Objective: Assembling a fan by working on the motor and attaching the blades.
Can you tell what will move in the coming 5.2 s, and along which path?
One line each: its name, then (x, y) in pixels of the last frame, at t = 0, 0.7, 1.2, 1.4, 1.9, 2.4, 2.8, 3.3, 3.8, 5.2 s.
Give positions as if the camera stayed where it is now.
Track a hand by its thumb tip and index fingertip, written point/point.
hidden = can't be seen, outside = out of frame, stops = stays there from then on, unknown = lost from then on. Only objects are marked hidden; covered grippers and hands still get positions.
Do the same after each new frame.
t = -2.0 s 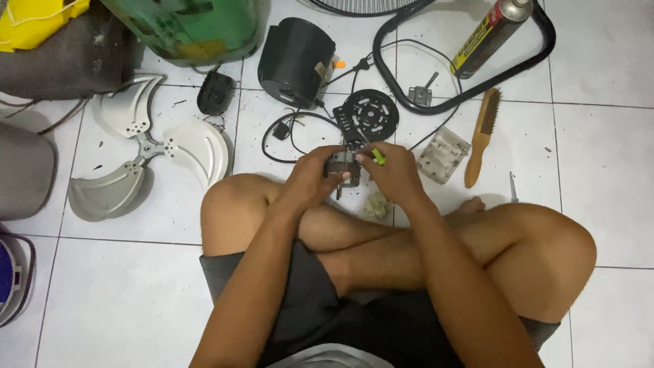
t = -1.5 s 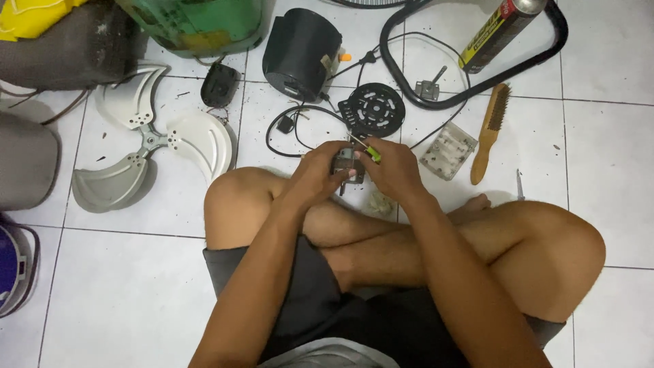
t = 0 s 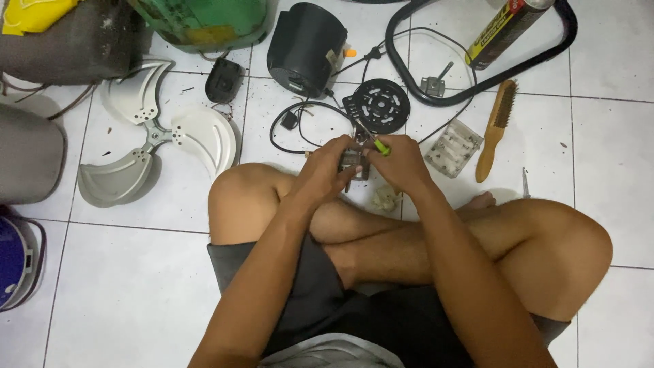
green-handled screwdriver: (379, 144) (379, 145) (379, 145) (380, 144) (376, 147) (376, 147) (388, 143) (373, 152) (372, 152) (383, 174)
left hand: (355, 172)/(358, 147) (356, 170)/(360, 150) (355, 171)/(359, 148) (356, 169)/(358, 149) (357, 168)/(359, 148) (358, 169)/(362, 147) (352, 169)/(356, 147) (353, 170)/(359, 153) (350, 163)/(351, 147) (348, 158)/(347, 144)
right hand: (369, 150)/(375, 161) (373, 153)/(372, 163) (376, 151)/(370, 155) (375, 151)/(370, 160) (374, 153)/(369, 159) (375, 150)/(369, 158) (380, 152)/(377, 152) (368, 165)/(361, 161) (367, 162)/(366, 154) (390, 186)/(380, 167)

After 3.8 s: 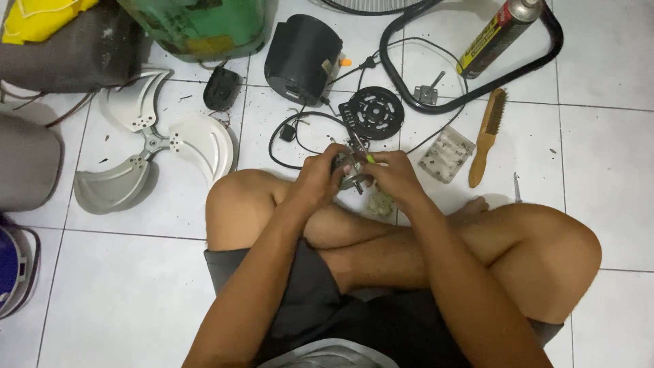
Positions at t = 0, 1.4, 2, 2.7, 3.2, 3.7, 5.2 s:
green-handled screwdriver: (369, 157) (380, 178) stops
right hand: (364, 167)/(363, 159) (386, 191)/(376, 172) (381, 186)/(388, 182) (382, 185)/(392, 182) (379, 189)/(391, 183) (381, 188)/(389, 186) (388, 184)/(383, 196)

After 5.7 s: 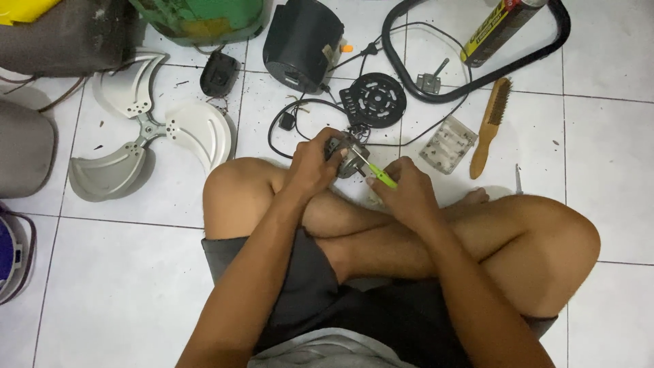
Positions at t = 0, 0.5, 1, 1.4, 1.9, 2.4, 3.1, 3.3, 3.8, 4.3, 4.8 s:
right hand: (375, 179)/(389, 174) (379, 180)/(385, 180) (382, 170)/(383, 183) (384, 174)/(381, 188) (381, 169)/(381, 186) (381, 172)/(382, 180) (378, 175)/(386, 180) (374, 177)/(382, 182) (373, 177)/(388, 172) (377, 179)/(388, 172) (376, 175)/(383, 156)

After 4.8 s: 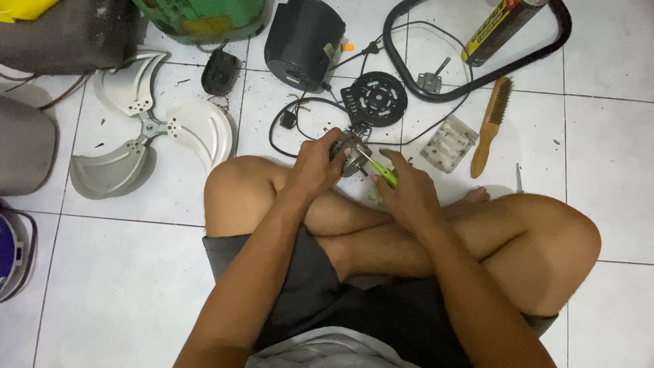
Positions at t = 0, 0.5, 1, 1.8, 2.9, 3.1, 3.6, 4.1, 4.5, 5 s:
green-handled screwdriver: (379, 168) (377, 167) (373, 165) (371, 167) (378, 166) (377, 167) (375, 167) (386, 163) (411, 137) (404, 162)
left hand: (347, 153)/(346, 144) (347, 153)/(346, 144) (347, 152)/(347, 142) (347, 152)/(348, 141) (345, 153)/(350, 142) (346, 154)/(350, 142) (346, 154)/(349, 143) (347, 154)/(346, 129) (355, 168)/(346, 133) (346, 157)/(334, 122)
right hand: (376, 173)/(383, 154) (375, 171)/(373, 159) (378, 171)/(368, 159) (375, 174)/(369, 159) (373, 169)/(371, 160) (374, 169)/(371, 160) (374, 170)/(371, 160) (385, 171)/(381, 158) (421, 150)/(421, 138) (403, 165)/(412, 164)

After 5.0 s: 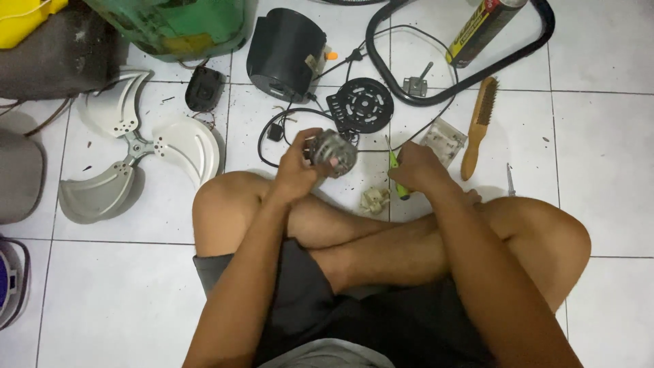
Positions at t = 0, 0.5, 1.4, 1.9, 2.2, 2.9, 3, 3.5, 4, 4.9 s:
gray metal fan motor: (332, 153) (319, 133) (334, 161) (368, 130) (369, 131) (354, 137) (343, 140) (318, 155) (341, 159) (343, 162)
green-handled screwdriver: (394, 166) (383, 159) hidden hidden (362, 172) stops
left hand: (334, 164)/(321, 129) (302, 120)/(306, 124) (340, 143)/(326, 131) (384, 191)/(383, 168) (551, 359)/(559, 324) (315, 138)/(331, 158) (301, 139)/(339, 146) (290, 123)/(323, 135) (319, 127)/(340, 139) (319, 132)/(336, 144)
right hand: (395, 168)/(404, 166) (383, 153)/(392, 148) (343, 150)/(337, 137) (375, 109)/(356, 114) (387, 119)/(361, 119) (352, 142)/(369, 114) (338, 164)/(362, 116) (319, 187)/(336, 124) (362, 136)/(365, 131) (345, 160)/(344, 139)

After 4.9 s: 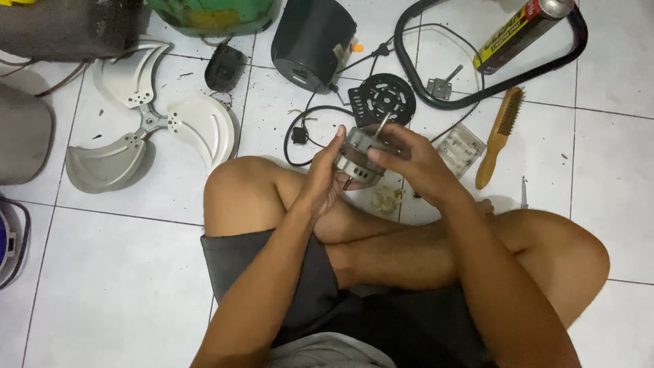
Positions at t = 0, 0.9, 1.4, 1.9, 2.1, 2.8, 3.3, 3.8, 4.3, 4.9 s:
gray metal fan motor: (364, 157) (350, 146) (351, 142) (352, 148) (354, 149) (352, 151) (359, 143) (371, 132) (379, 133) (395, 134)
silver three-blade fan propeller: (151, 121) (151, 121) (151, 121) (151, 121) (151, 121) (150, 123) (137, 139) (99, 147) (225, 122) (289, 114)
left hand: (344, 124)/(355, 138) (321, 122)/(356, 129) (317, 119)/(355, 125) (233, 119)/(243, 112) (175, 136)/(183, 138) (143, 137)/(160, 134) (123, 146)/(133, 143) (89, 165)/(98, 163) (208, 124)/(232, 120) (279, 121)/(293, 118)
right hand: (369, 155)/(367, 134) (344, 172)/(366, 129) (334, 167)/(361, 114) (338, 169)/(362, 119) (337, 171)/(362, 122) (340, 172)/(364, 124) (344, 164)/(370, 115) (362, 147)/(383, 104) (360, 162)/(389, 107) (408, 129)/(382, 121)

